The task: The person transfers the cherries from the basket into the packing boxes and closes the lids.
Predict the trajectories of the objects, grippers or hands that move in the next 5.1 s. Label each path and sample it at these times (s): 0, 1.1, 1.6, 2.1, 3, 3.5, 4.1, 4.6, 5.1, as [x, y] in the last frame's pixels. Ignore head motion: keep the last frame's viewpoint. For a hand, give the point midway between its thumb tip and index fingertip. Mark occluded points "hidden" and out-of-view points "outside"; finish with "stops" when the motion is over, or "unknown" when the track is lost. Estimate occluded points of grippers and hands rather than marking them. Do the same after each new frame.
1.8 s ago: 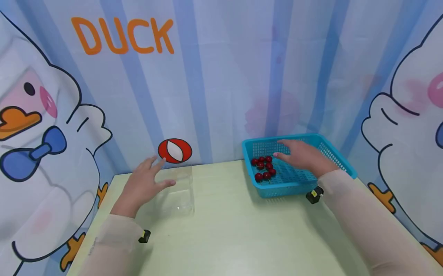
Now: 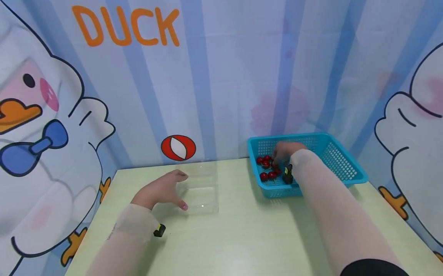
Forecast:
clear plastic clamshell box: [199, 189] [213, 188] stops
red cherry: [275, 164] [274, 159] [250, 145] [218, 182] [224, 199] stops
left hand: [191, 187] [205, 186] stops
right hand: [267, 160] [268, 156] [244, 151] [217, 182] [215, 183] [246, 152] [267, 154] [269, 157] [269, 158]

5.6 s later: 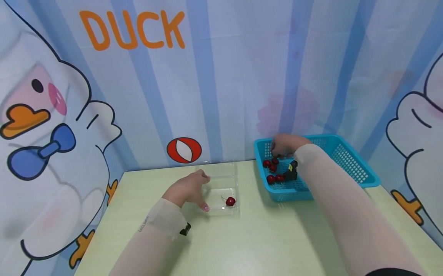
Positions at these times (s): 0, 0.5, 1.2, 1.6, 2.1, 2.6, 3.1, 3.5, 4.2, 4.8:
red cherry: [276, 152] [255, 141] [220, 183] [218, 192] [220, 197] [223, 201] stops
red cherry: [275, 161] [275, 161] [275, 161] [275, 161] [275, 161] [275, 161] [275, 161] [275, 161] [276, 161] [269, 146]
right hand: [269, 153] [248, 147] [216, 182] [216, 191] [216, 193] [226, 168] [257, 151] [267, 155] [271, 160] [264, 151]

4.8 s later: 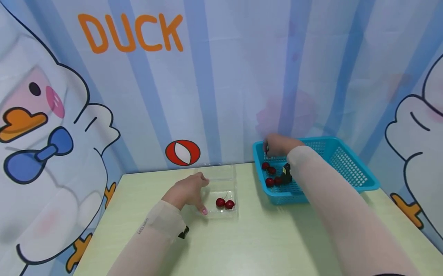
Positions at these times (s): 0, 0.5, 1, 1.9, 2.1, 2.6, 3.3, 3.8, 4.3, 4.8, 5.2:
red cherry: [268, 149] [246, 151] [221, 181] [220, 199] stops
red cherry: [265, 166] [265, 166] [265, 166] [265, 166] [265, 166] [265, 166] [265, 166] [265, 164] [266, 159] [254, 146] [230, 166]
right hand: [263, 153] [242, 154] [221, 181] [219, 194] [219, 188] [242, 158] [258, 156] [259, 165] [260, 160] [248, 152] [227, 170]

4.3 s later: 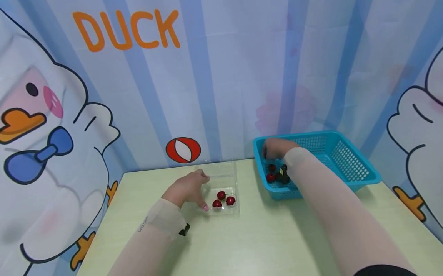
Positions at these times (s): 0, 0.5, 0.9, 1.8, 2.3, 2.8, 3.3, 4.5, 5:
red cherry: [267, 155] [254, 143] [230, 163] [227, 193] stops
red cherry: [272, 168] [272, 168] [272, 168] [272, 168] [272, 168] [272, 168] [272, 168] [273, 162] [257, 146]
right hand: [261, 156] [248, 148] [227, 167] [224, 190] [223, 175] [244, 150] [265, 154] [270, 158] [252, 152]

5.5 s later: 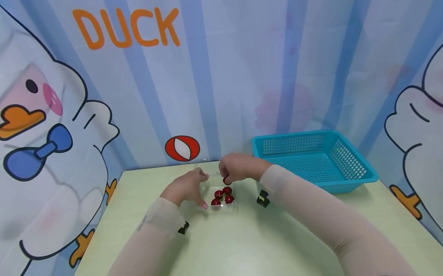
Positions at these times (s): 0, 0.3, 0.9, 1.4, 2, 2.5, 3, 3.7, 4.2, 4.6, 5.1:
red cherry: [227, 180] [222, 198] [223, 203] stops
red cherry: [286, 173] [286, 173] [286, 173] [286, 173] [286, 173] [286, 172] [282, 160] [234, 166] [217, 193] [216, 197] [216, 197]
right hand: [224, 179] [220, 195] [222, 185] [254, 154] [276, 166] [278, 170] [275, 159] [233, 167] [217, 192] [215, 192] [231, 166]

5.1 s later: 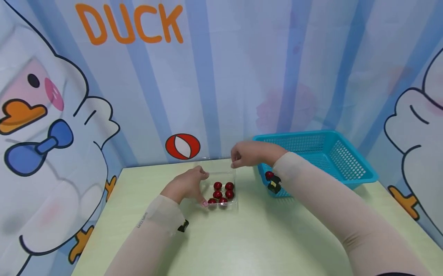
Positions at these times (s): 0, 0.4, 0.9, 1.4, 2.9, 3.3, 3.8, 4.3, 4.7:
red cherry: [278, 174] [278, 174] [278, 174] [278, 174] [224, 184] [222, 189] stops
right hand: [232, 165] [257, 154] [269, 163] [275, 168] [220, 179] [218, 186] [223, 170] [254, 147] [264, 160]

